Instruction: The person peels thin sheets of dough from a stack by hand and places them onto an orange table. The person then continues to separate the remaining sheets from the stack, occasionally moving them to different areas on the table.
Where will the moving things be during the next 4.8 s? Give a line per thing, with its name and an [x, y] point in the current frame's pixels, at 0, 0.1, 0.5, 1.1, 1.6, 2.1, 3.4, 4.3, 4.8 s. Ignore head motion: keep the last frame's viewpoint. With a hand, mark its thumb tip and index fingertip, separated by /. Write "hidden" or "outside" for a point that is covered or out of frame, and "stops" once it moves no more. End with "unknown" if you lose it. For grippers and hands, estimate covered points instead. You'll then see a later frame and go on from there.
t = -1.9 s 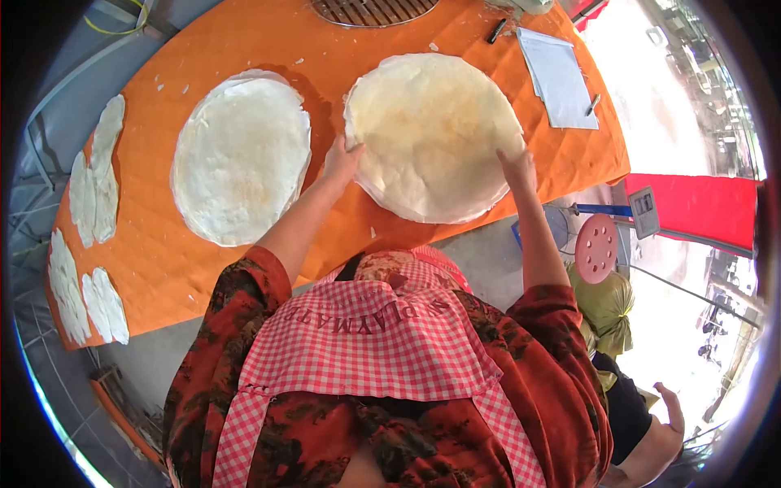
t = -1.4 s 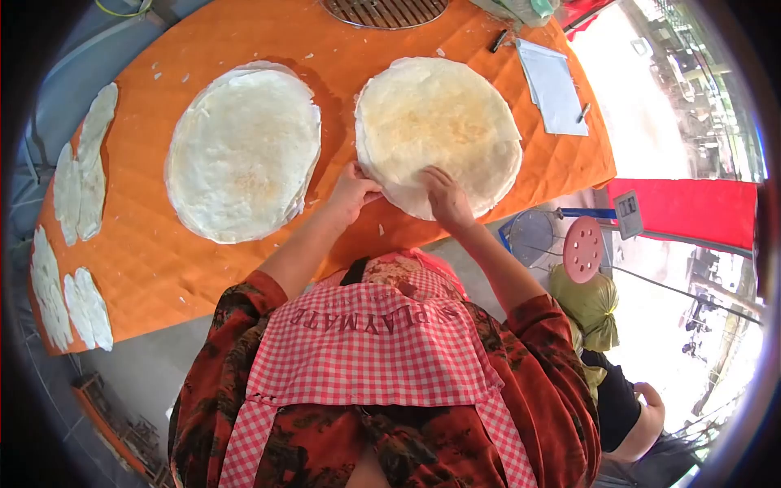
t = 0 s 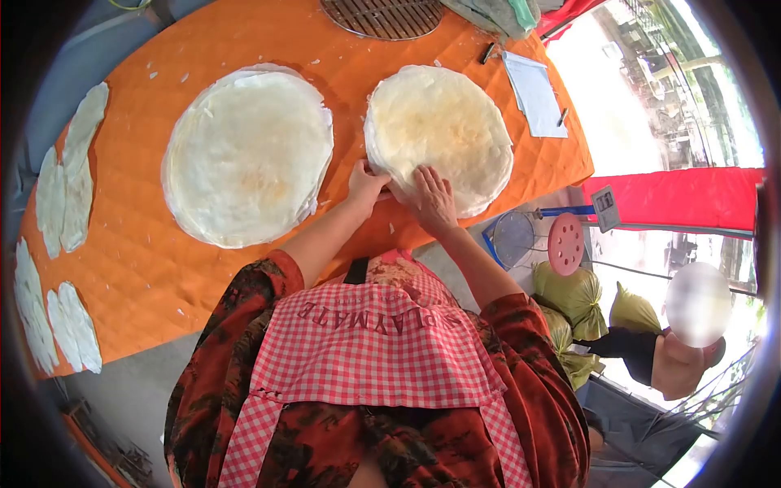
yellowish stack of round dough sheets: [439, 139] [439, 140] [439, 140] [439, 140] [438, 144] [442, 142] [450, 117] [447, 127] [444, 121]
left hand: [391, 176]/[377, 163] [391, 175]/[377, 163] [389, 181]/[377, 165] [391, 177]/[378, 165] [385, 173]/[381, 163] [399, 156]/[396, 155] [401, 149]/[389, 130] [399, 142]/[379, 115] [419, 188]/[408, 164]
right hand: [414, 199]/[419, 170] [413, 199]/[417, 172] [425, 189]/[422, 168] [422, 184]/[420, 164] [417, 202]/[413, 180] [483, 217]/[464, 218] [519, 147]/[514, 140] [504, 149]/[526, 135] [364, 125]/[361, 120]

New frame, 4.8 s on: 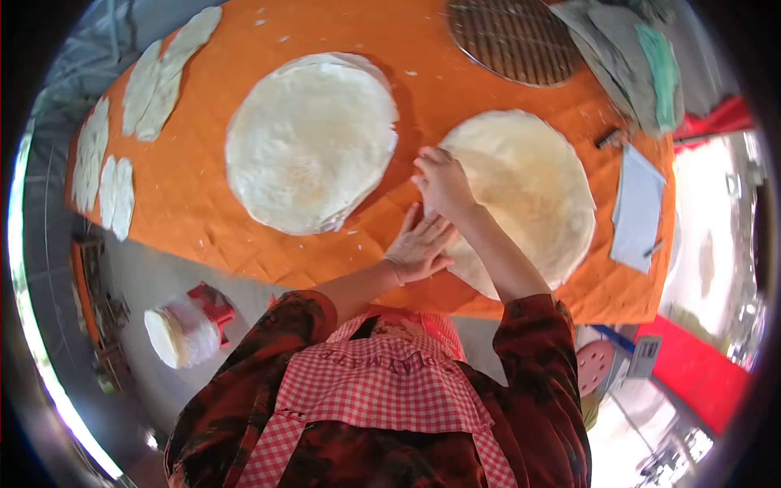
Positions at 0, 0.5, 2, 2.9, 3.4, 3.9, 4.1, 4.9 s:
large white stack of round dough sheets: [311, 143] [311, 143] [299, 143] [190, 160] [168, 169] [188, 160] [188, 161] [194, 157]
left hand: [448, 261]/[450, 231] [278, 236]/[267, 229] [228, 160]/[235, 150] [168, 206]/[172, 188] [153, 202]/[166, 188] [160, 202]/[169, 187] [160, 200]/[169, 188] [171, 203]/[176, 188]
right hand: [421, 170]/[420, 163] [390, 205]/[397, 201] [344, 183]/[356, 180] [173, 208]/[175, 195] [127, 144]/[133, 144] [175, 195]/[179, 191] [173, 196]/[179, 191] [180, 204]/[181, 194]

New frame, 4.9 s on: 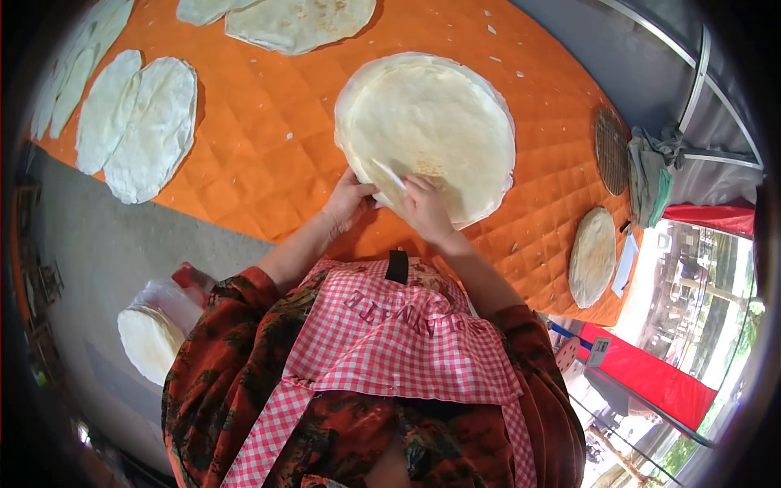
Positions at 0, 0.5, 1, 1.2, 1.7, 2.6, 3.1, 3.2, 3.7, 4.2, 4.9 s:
left hand: [377, 186]/[376, 163] [388, 178]/[374, 156] [364, 168]/[376, 161] [375, 178]/[378, 161] [385, 175]/[376, 160] [362, 173]/[371, 165] [365, 169]/[376, 164] [365, 169]/[375, 161] [370, 171]/[376, 162] [354, 158]/[372, 158] [367, 172]/[376, 160]
right hand: [404, 196]/[403, 181] [471, 118]/[471, 122] [418, 180]/[416, 183] [410, 179]/[414, 181] [395, 185]/[396, 175] [489, 109]/[485, 114] [421, 174]/[420, 176] [423, 171]/[422, 173] [392, 173]/[397, 173] [490, 109]/[484, 110] [404, 181]/[403, 175]

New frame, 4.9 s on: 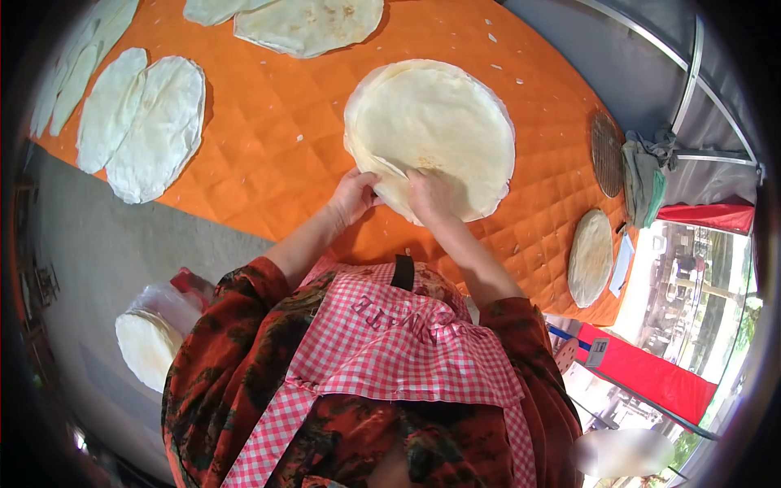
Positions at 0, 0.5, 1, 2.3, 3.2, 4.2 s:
right hand: [413, 183]/[412, 178] [452, 155]/[449, 158] [415, 177]/[407, 171] [419, 181]/[422, 172] [435, 178]/[427, 174] [408, 190]/[415, 174]

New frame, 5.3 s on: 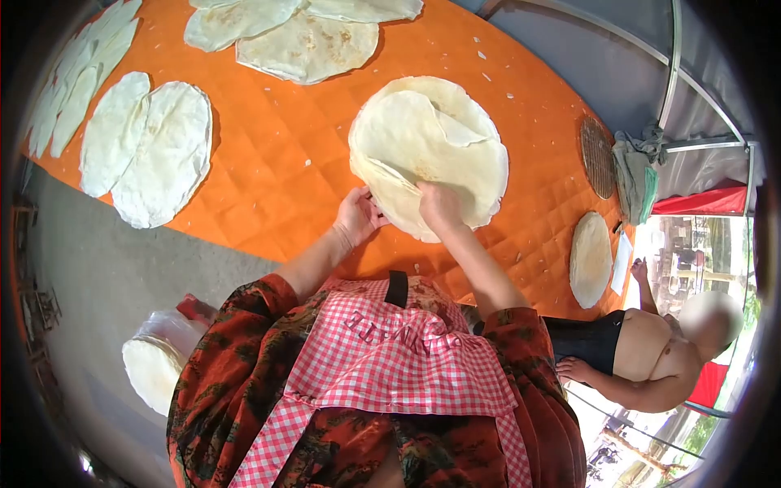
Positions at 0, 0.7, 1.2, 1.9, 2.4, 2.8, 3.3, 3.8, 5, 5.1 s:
left hand: [368, 185]/[390, 183] [385, 194]/[390, 187] [383, 195]/[390, 186] [387, 188]/[389, 186] [378, 196]/[391, 189] [389, 197]/[394, 190] [389, 193]/[393, 189] [385, 192]/[385, 198] [379, 196]/[394, 194] [387, 192]/[398, 190]
right hand: [426, 196]/[418, 189] [425, 193]/[422, 183] [417, 186]/[416, 181] [501, 110]/[494, 108] [435, 201]/[430, 197] [412, 213]/[413, 202] [404, 211]/[412, 198] [451, 177]/[447, 171] [408, 213]/[411, 202] [409, 215]/[411, 203]

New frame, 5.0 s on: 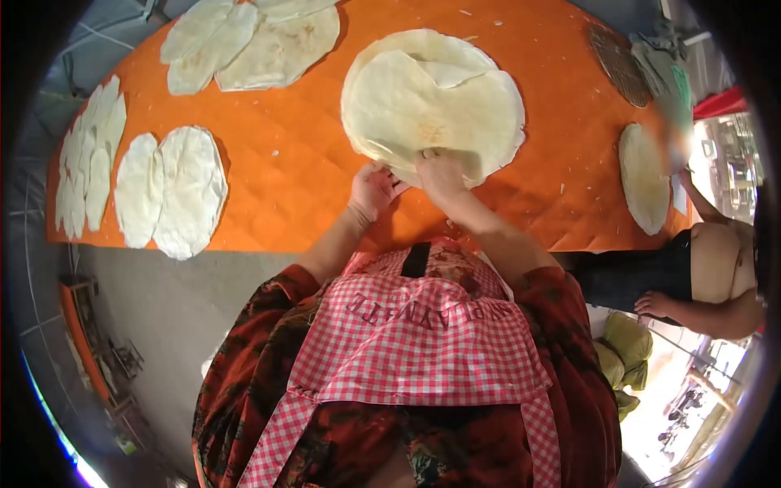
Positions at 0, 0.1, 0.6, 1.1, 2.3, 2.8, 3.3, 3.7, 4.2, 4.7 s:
left hand: [381, 160]/[398, 153] [386, 154]/[399, 148] [403, 161]/[396, 147] [400, 160]/[396, 151] stops
right hand: [422, 168]/[422, 157] [422, 171]/[422, 158] [465, 101]/[468, 100] [546, 70]/[538, 68] [452, 183]/[441, 160] [461, 178]/[439, 160] [454, 173]/[439, 154] [446, 152]/[433, 134] [440, 173]/[440, 165] [429, 189]/[427, 156]

